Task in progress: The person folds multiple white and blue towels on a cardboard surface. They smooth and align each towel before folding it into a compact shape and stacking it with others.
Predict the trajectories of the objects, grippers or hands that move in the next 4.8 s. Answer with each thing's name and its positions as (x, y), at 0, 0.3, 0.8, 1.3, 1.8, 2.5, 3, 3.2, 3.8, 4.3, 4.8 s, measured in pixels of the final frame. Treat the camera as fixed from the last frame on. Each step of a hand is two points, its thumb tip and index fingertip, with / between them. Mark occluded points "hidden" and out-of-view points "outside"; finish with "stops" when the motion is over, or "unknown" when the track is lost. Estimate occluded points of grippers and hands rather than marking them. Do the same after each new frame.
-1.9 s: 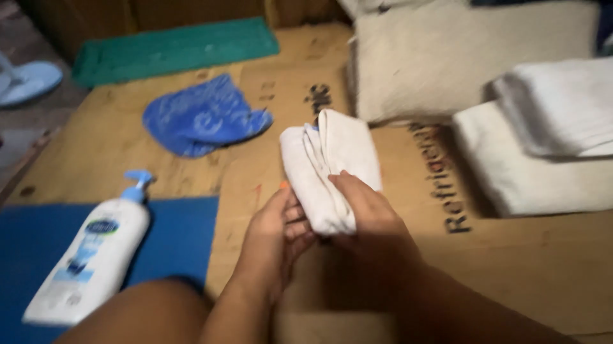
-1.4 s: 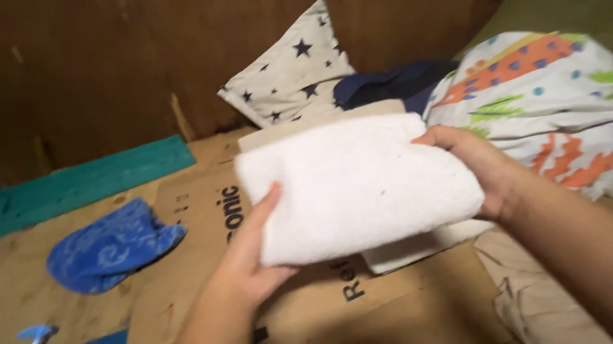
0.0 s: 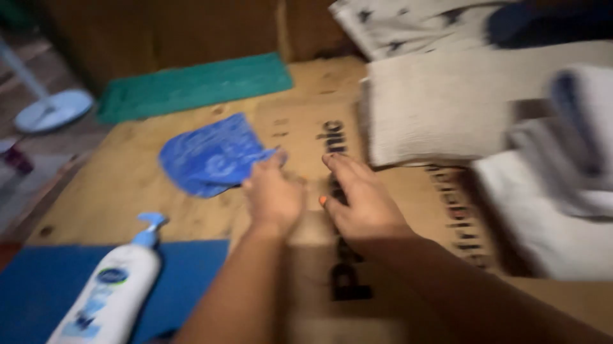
blue patterned towel: (211, 156) (189, 143) (205, 188) (281, 292) (271, 270) (270, 229) (296, 259) (285, 267) (288, 265) (302, 284) (308, 308)
left hand: (302, 179)/(286, 152) (207, 179)/(220, 157) (257, 215)/(246, 205) (256, 201)/(262, 204) (250, 266)/(247, 266) (201, 244)/(178, 229) (307, 246)/(313, 213) (317, 237)/(326, 184) (290, 234)/(299, 194) (320, 254)/(327, 231) (160, 278)/(147, 252)
right hand: (330, 201)/(332, 158) (278, 256)/(276, 214) (278, 206)/(298, 180) (281, 266)/(260, 232) outside/(316, 320) (387, 231)/(374, 198) (349, 253)/(362, 177) (350, 254)/(343, 214) (344, 240)/(335, 217) (359, 251)/(357, 218) (396, 285)/(393, 247)

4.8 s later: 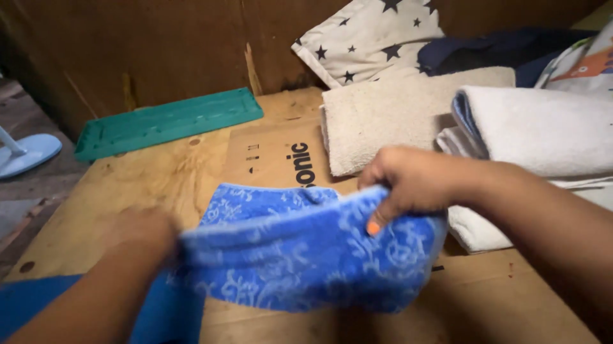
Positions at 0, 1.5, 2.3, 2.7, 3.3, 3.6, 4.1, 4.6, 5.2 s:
blue patterned towel: (306, 250) (261, 221) (279, 238) (271, 219) (259, 209) (271, 213) (278, 221) (286, 245) (294, 250)
left hand: (185, 252)/(173, 234) (102, 277)/(113, 261) (133, 245)/(137, 255) (145, 205)/(150, 210) (190, 236)/(153, 224) (169, 269)/(142, 277) (161, 275)/(143, 276) (162, 278)/(142, 280) (185, 282)/(168, 287)
right hand: (371, 230)/(369, 207) (415, 217)/(413, 204) (416, 192)/(416, 182) (359, 144)/(361, 135) (329, 193)/(328, 154) (361, 206)/(380, 196) (373, 216)/(381, 211) (394, 221)/(399, 221) (398, 243)/(403, 241)

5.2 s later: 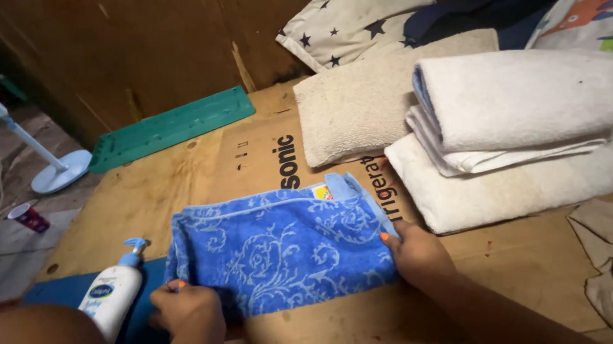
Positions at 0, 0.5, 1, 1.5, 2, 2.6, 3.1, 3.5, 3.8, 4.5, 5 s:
blue patterned towel: (283, 248) (283, 246) (296, 229) (275, 230) (243, 164) (281, 262) (293, 261) (288, 267) (286, 269) (322, 258) (324, 262)
left hand: (186, 285)/(171, 289) (187, 302)/(167, 313) (193, 285)/(176, 283) (158, 253)/(159, 258) (97, 140)/(103, 142) (165, 302)/(152, 304) (173, 295)/(154, 295) (178, 301)/(175, 302) (172, 300)/(167, 302) (321, 287)/(309, 252) (264, 284)/(248, 284)
right hand: (384, 235)/(392, 233) (391, 227)/(401, 230) (403, 217)/(419, 221) (377, 181)/(382, 194) (370, 91)/(374, 80) (401, 255)/(399, 254) (416, 281)/(429, 276) (389, 291)/(407, 280) (398, 284)/(413, 273) (385, 282)/(386, 247) (386, 281)/(397, 245)

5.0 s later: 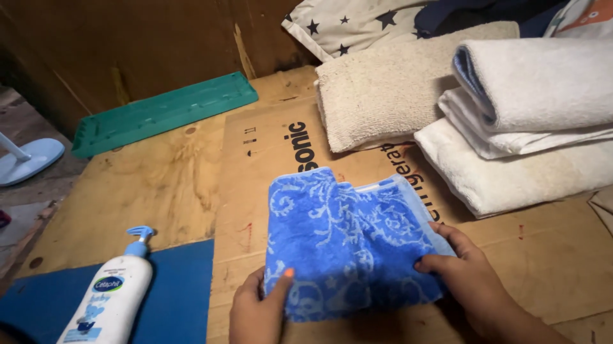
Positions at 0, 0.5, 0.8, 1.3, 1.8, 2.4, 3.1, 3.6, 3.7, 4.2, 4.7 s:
blue patterned towel: (350, 247) (357, 224) (371, 219) (324, 243) (314, 245) (293, 258) (304, 263) (299, 264) (299, 263) (297, 254) (278, 105)
left hand: (286, 271)/(265, 273) (336, 218)/(318, 209) (409, 252)/(396, 231) (257, 251)/(213, 257) (235, 253)/(223, 248) (171, 298)/(143, 310) (181, 324)/(163, 319) (169, 303)/(155, 312) (169, 309)/(158, 320) (177, 281)/(170, 290) (149, 131)/(146, 114)
right hand: (419, 262)/(423, 227) (387, 292)/(387, 231) (381, 295)/(377, 246) (399, 287)/(409, 229) (405, 278)/(406, 224) (410, 260)/(426, 243) (422, 264)/(431, 230) (422, 246)/(437, 250) (416, 255)/(428, 249) (412, 216)/(416, 200) (431, 86)/(420, 82)

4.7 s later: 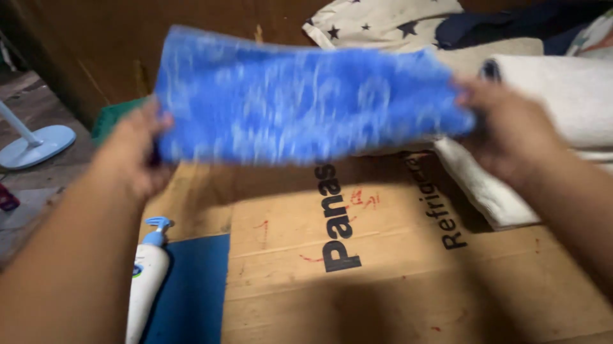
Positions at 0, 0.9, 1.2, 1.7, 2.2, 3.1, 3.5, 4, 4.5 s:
blue patterned towel: (306, 103) (343, 233) (365, 230) (369, 229) (370, 230) (357, 238) (363, 234) (410, 229) (388, 216)
left hand: (177, 120)/(174, 103) (246, 234)/(234, 212) (339, 254)/(353, 241) (374, 258)/(377, 253) (345, 242)/(336, 206) (295, 233)/(298, 243) (300, 189)/(315, 202) (428, 263)/(411, 210) (404, 275)/(392, 219)
right hand: (463, 95)/(451, 90) (431, 251)/(453, 219) (433, 256)/(449, 217) (433, 252)/(448, 217) (433, 255)/(447, 219) (333, 296)/(355, 232) (353, 280)/(355, 245) (432, 253)/(420, 243) (380, 230)/(376, 197)

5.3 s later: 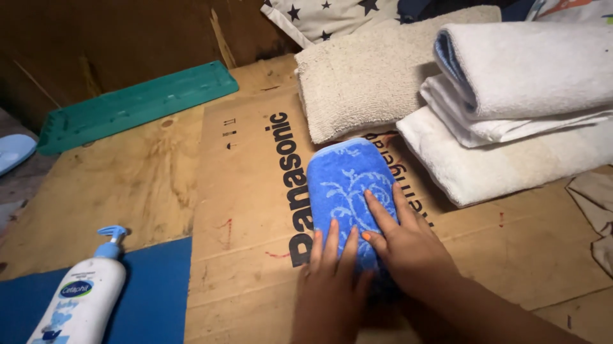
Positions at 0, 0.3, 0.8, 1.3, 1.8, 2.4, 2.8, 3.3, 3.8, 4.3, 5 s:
blue patterned towel: (356, 212) (362, 207) (355, 198) (336, 225) (311, 242) (310, 198) (318, 250) (323, 249) (284, 65) (321, 231) (314, 223)
left hand: (374, 273)/(355, 225) (361, 246)/(344, 210) (352, 170)/(326, 145) (315, 189)/(282, 186) (262, 233)/(246, 266) (249, 180)/(233, 166) (258, 211)/(277, 225) (258, 205)/(284, 216) outside (252, 309)/(270, 298) (278, 242)/(280, 239)
right hand: (368, 236)/(369, 192) (364, 236)/(363, 193) (359, 224)/(356, 185) (342, 239)/(332, 201) (344, 236)/(380, 191) (341, 168)/(369, 128) (358, 221)/(383, 204) (351, 200)/(348, 222) outside (393, 263)/(371, 258) (321, 206)/(329, 204)

